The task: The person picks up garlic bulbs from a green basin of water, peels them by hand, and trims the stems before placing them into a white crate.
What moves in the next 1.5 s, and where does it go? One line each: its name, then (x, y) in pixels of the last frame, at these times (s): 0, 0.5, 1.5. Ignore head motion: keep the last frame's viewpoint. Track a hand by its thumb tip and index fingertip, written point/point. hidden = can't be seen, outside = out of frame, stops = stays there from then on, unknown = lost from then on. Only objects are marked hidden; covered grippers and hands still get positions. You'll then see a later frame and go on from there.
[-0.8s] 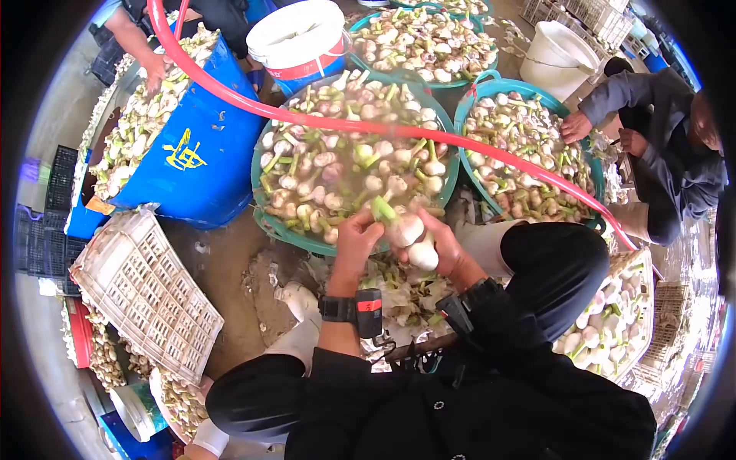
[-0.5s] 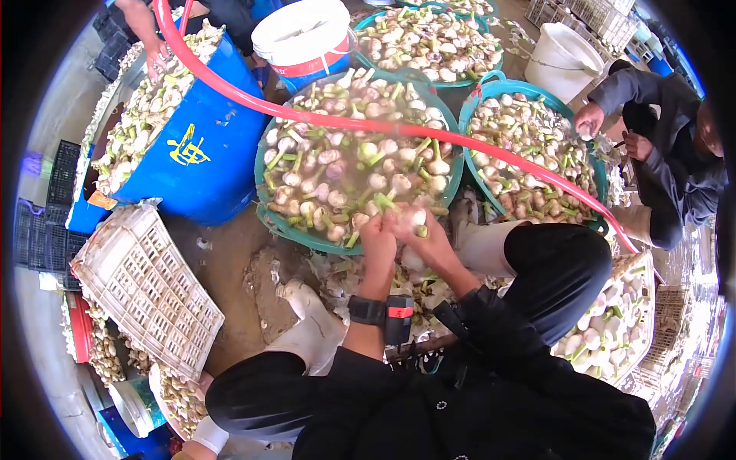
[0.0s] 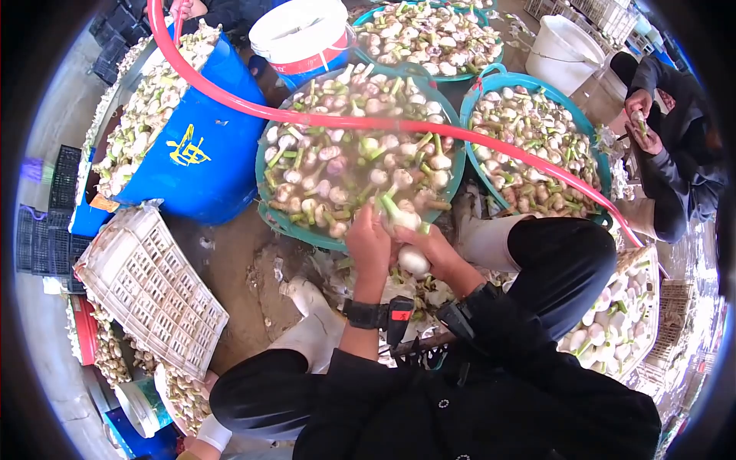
garlic bulb with green stem: (405, 220) (403, 237) (403, 265)
peeled white garlic bulb: (413, 260) (433, 261) (430, 292)
left hand: (379, 211)/(369, 204) (332, 203)/(343, 201) (343, 215)/(341, 216)
right hand: (402, 228)/(391, 233) (418, 226)/(395, 229) (406, 277)/(395, 273)

